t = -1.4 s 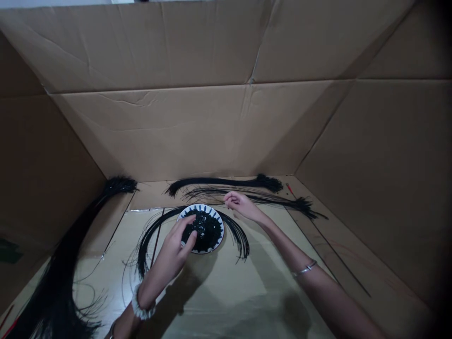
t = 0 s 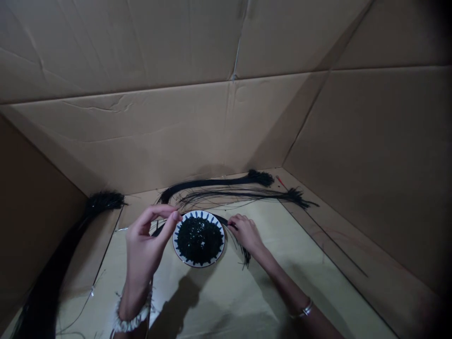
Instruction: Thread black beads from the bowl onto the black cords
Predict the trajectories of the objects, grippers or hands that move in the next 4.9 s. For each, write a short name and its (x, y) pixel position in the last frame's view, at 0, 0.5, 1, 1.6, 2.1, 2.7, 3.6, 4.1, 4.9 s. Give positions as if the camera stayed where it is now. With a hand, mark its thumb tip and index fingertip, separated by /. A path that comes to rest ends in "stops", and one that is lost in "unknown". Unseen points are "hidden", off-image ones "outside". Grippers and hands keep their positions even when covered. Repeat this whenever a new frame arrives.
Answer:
thin black cord: (179, 212) (177, 217) (174, 219) (181, 218) (176, 203) (167, 194) (184, 199) (185, 212) (182, 213)
left hand: (176, 213)/(175, 211) (173, 217)/(171, 214) (170, 218)/(168, 217) (176, 217)/(178, 221) (174, 206)/(176, 203) (160, 193)/(161, 190) (181, 204)/(182, 202) (185, 213)/(186, 214) (183, 216)/(182, 218)
right hand: (230, 225)/(228, 226) (234, 222)/(231, 225) (233, 215)/(230, 218) (227, 212)/(226, 216) (197, 200)/(199, 201) (177, 200)/(178, 206) (191, 195)/(185, 196) (186, 206)/(182, 208) (185, 207)/(184, 210)

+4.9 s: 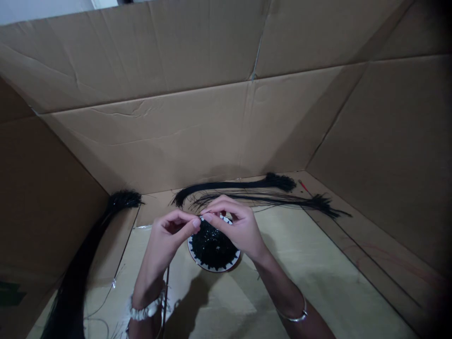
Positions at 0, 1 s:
thin black cord: (200, 218) (175, 225)
left hand: (201, 221)/(199, 223) (176, 226)/(175, 229)
right hand: (204, 213)/(203, 216) (212, 230)/(212, 225)

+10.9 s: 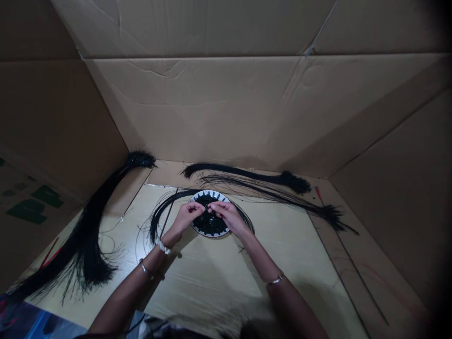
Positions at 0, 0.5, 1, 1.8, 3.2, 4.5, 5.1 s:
thin black cord: hidden (216, 192) (215, 196) (219, 199) (219, 200) (212, 194) (211, 194)
small black bead: hidden (224, 190) (226, 196) (228, 198) (221, 200) hidden hidden
right hand: (211, 205)/(208, 206) (227, 184)/(224, 184) (228, 195)/(222, 191) (228, 195)/(221, 202) (220, 197)/(219, 202) (214, 214)/(208, 203) unknown

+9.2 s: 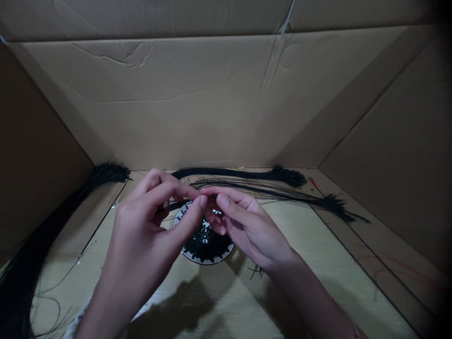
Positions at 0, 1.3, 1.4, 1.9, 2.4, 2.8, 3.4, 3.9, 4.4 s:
left hand: (202, 199)/(205, 202) (200, 202)/(207, 197) (196, 199)/(203, 197) (190, 197)/(194, 196) (189, 200)/(196, 200) (194, 200)/(200, 199) (197, 198)/(204, 197) stops
right hand: (216, 194)/(202, 192) (217, 197)/(215, 200) (219, 190)/(207, 189) (205, 227)/(198, 220) (199, 208)/(198, 217) (214, 188)/(203, 190) (218, 185)/(205, 186) stops

